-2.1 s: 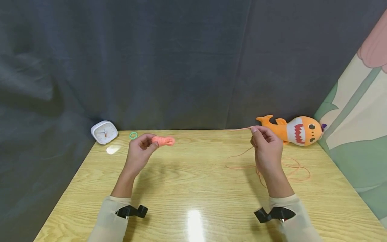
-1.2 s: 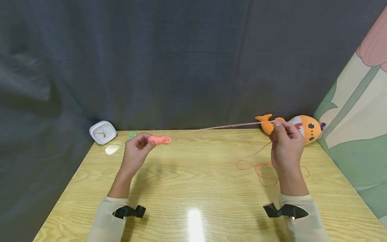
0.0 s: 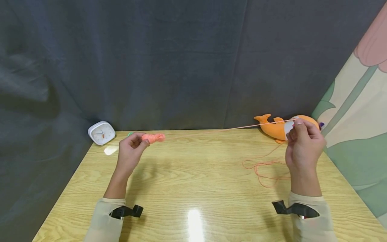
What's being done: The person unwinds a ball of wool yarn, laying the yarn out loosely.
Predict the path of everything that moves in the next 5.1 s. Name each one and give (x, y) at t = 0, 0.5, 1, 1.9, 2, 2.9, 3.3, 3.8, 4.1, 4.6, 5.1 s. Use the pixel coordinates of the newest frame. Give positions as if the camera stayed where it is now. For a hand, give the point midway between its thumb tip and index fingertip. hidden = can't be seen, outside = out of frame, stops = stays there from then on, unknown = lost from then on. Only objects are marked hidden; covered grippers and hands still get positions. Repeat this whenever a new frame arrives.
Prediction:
coral-orange yarn bundle: (152, 138) (150, 138) (148, 137) (144, 136) (144, 135) (137, 133) (143, 136) (152, 138) stops
left hand: (155, 138) (152, 138) (150, 138) (146, 137) (146, 137) (137, 135) (145, 137) (153, 139) stops
right hand: (300, 119) (309, 119) (320, 120) (341, 125) (345, 125) (351, 129) (324, 137) (287, 139) (254, 135) (199, 150) (181, 162)

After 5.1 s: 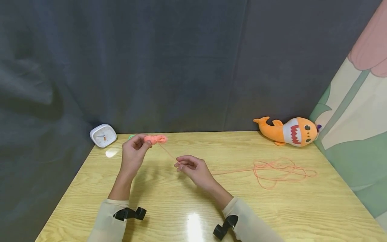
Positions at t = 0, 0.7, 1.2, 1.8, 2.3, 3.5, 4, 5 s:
coral-orange yarn bundle: (155, 139) (157, 141) (154, 139) (155, 140) (155, 140) (153, 140) (153, 140) (147, 137)
left hand: (156, 140) (158, 141) (155, 140) (155, 141) (156, 140) (155, 140) (154, 140) (149, 138)
right hand: (182, 163) (206, 150) (225, 138) (240, 131) (253, 126) (281, 120) (289, 119) (316, 119)

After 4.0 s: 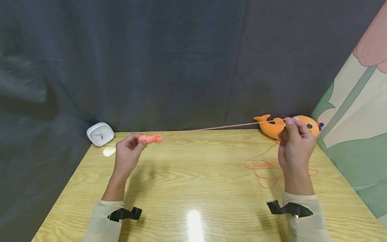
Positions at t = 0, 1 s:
right hand: (291, 118) (319, 118)

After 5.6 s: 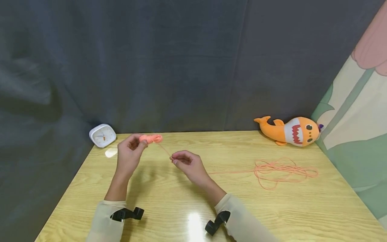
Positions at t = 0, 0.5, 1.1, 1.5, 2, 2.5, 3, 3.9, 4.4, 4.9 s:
right hand: (178, 159) (182, 165) (198, 154) (206, 147) (217, 140) (227, 135) (238, 129) (258, 122) (265, 120) (271, 119)

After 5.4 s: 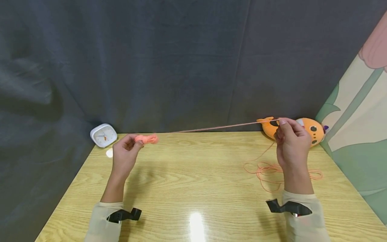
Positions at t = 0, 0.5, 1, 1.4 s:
right hand: (283, 119) (291, 117) (303, 117) (307, 117)

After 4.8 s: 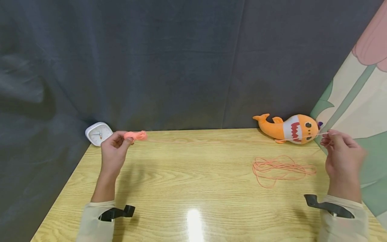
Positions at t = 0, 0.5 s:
right hand: (334, 130) (317, 124)

